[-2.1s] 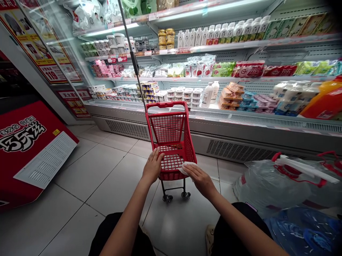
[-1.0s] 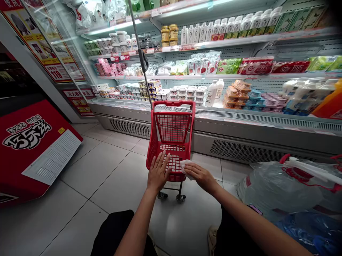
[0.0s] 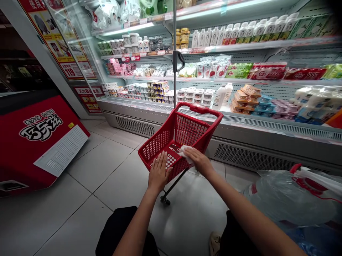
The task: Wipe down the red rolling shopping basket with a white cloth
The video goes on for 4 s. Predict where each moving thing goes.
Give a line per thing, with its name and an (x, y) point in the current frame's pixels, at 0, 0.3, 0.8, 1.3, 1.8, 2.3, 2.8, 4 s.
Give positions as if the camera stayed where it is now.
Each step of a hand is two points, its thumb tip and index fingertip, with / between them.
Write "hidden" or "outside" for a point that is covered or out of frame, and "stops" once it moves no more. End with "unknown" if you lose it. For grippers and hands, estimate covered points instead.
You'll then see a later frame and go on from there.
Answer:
red rolling shopping basket: (177, 145) (180, 145) (184, 146) (187, 146) (185, 146) stops
white cloth: (185, 152) (177, 157) (191, 151) (209, 145) (215, 139) (207, 143) (195, 148) (192, 150)
left hand: (171, 167)/(167, 153) (170, 166)/(167, 152) (170, 165)/(171, 151) (182, 167)/(180, 152) (177, 165)/(176, 151) (178, 168)/(178, 154) (176, 168)/(176, 154) (182, 170)/(179, 154)
right hand: (189, 158)/(181, 152) (180, 163)/(173, 158) (194, 159)/(187, 152) (214, 154)/(206, 145) (222, 149)/(212, 139) (214, 151)/(205, 142) (205, 156)/(195, 149) (202, 158)/(193, 151)

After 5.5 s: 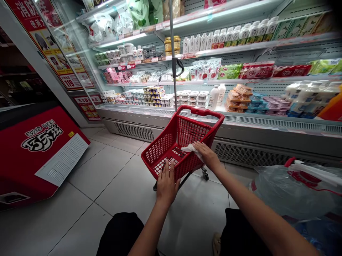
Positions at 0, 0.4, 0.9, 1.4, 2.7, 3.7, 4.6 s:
red rolling shopping basket: (179, 147) (179, 147) (178, 146) (177, 146) (179, 145) (178, 143) (175, 141)
white cloth: (191, 149) (197, 146) (183, 158) (189, 148) (193, 165) (200, 158) (188, 164)
left hand: (178, 177)/(173, 161) (179, 178)/(174, 162) (179, 176)/(174, 161) (177, 177)/(172, 162) (174, 173)/(174, 159) (174, 170)/(178, 159) (178, 176)/(183, 162)
right hand: (199, 153)/(192, 145) (204, 152)/(198, 143) (191, 167)/(182, 159) (194, 157)/(186, 149) (203, 175)/(191, 165) (209, 167)/(198, 156) (196, 173)/(185, 164)

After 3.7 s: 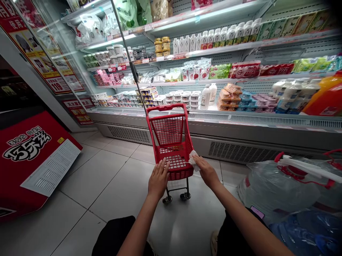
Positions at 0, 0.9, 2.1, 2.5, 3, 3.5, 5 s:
white cloth: (193, 159) (182, 166) (190, 166) (198, 159) (198, 167) (195, 161) (192, 166)
left hand: (168, 173)/(172, 161) (172, 179)/(177, 164) (176, 179)/(184, 165) (170, 169)/(176, 154) (169, 164)/(174, 151) (172, 166)/(175, 151) (177, 169)/(182, 154)
right hand: (203, 168)/(192, 157) (190, 175)/(179, 166) (200, 175)/(187, 166) (209, 169)/(200, 158) (209, 175)/(200, 162) (200, 169)/(194, 160) (201, 174)/(190, 161)

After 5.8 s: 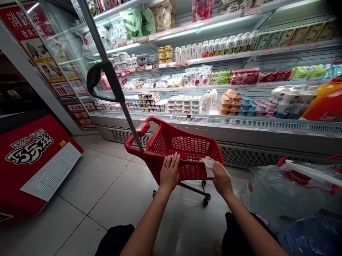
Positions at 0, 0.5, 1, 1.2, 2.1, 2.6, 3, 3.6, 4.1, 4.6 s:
white cloth: (209, 166) (195, 164) (175, 164) (177, 164) (160, 163) (162, 161) (183, 161) (193, 162) (181, 162) (182, 162)
left hand: (176, 173)/(180, 156) (173, 174)/(179, 157) (169, 168)/(170, 154) (165, 170)/(168, 154) (155, 168)/(155, 153) (156, 167)/(157, 151) (158, 169)/(161, 153) (157, 168)/(164, 152) (168, 169)/(171, 154) (170, 172)/(172, 156)
right hand: (213, 172)/(207, 158) (201, 172)/(193, 158) (180, 168)/(173, 156) (183, 169)/(175, 157) (166, 168)/(157, 156) (165, 167)/(157, 154) (189, 167)/(181, 154) (199, 168)/(191, 156) (190, 168)/(181, 156) (191, 170)/(183, 156)

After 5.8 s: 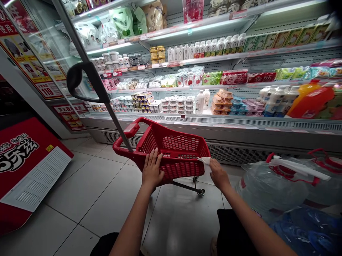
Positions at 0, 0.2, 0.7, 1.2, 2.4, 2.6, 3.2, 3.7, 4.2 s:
red rolling shopping basket: (165, 151) (165, 149) (164, 147) (161, 148) (155, 151) (156, 150) (158, 150) (160, 149) (161, 153)
white cloth: (205, 161) (202, 164) (201, 166) (196, 170) (195, 163) (190, 169) (189, 161) (174, 174) (185, 168)
left hand: (160, 170)/(162, 154) (161, 168)/(162, 151) (174, 174)/(177, 157) (182, 178)/(188, 162) (174, 180)/(181, 165) (173, 177)/(180, 165) (173, 170)/(162, 159) (164, 173)/(159, 159) (163, 175)/(161, 162)
right hand: (212, 171)/(203, 157) (208, 171)/(200, 158) (211, 177)/(198, 161) (207, 177)/(195, 167) (202, 168)/(192, 161) (200, 177)/(188, 168) (196, 166)/(186, 161) (181, 179)/(172, 171) (193, 177)/(182, 167)

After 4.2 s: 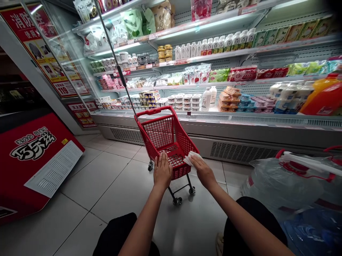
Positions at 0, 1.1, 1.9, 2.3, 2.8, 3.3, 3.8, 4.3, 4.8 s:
red rolling shopping basket: (167, 144) (164, 146) (164, 149) (162, 149) (163, 151) (170, 150) (175, 151) stops
white cloth: (190, 159) (189, 163) (187, 170) (182, 157) (177, 171) (170, 167) (172, 165) (171, 162) (175, 160)
left hand: (169, 164)/(168, 152) (171, 169)/(170, 157) (168, 174)/(169, 162) (163, 175)/(166, 163) (154, 169)/(151, 157) (168, 168)/(161, 156) (168, 173)/(159, 156) (165, 171)/(162, 157) (169, 171)/(169, 157)
right hand: (199, 168)/(187, 157) (197, 170)/(185, 162) (198, 176)/(186, 170) (189, 158)/(180, 157) (181, 176)/(172, 173) (180, 169)/(169, 165) (181, 169)/(171, 163) (180, 167)/(169, 160) (182, 166)/(171, 158)

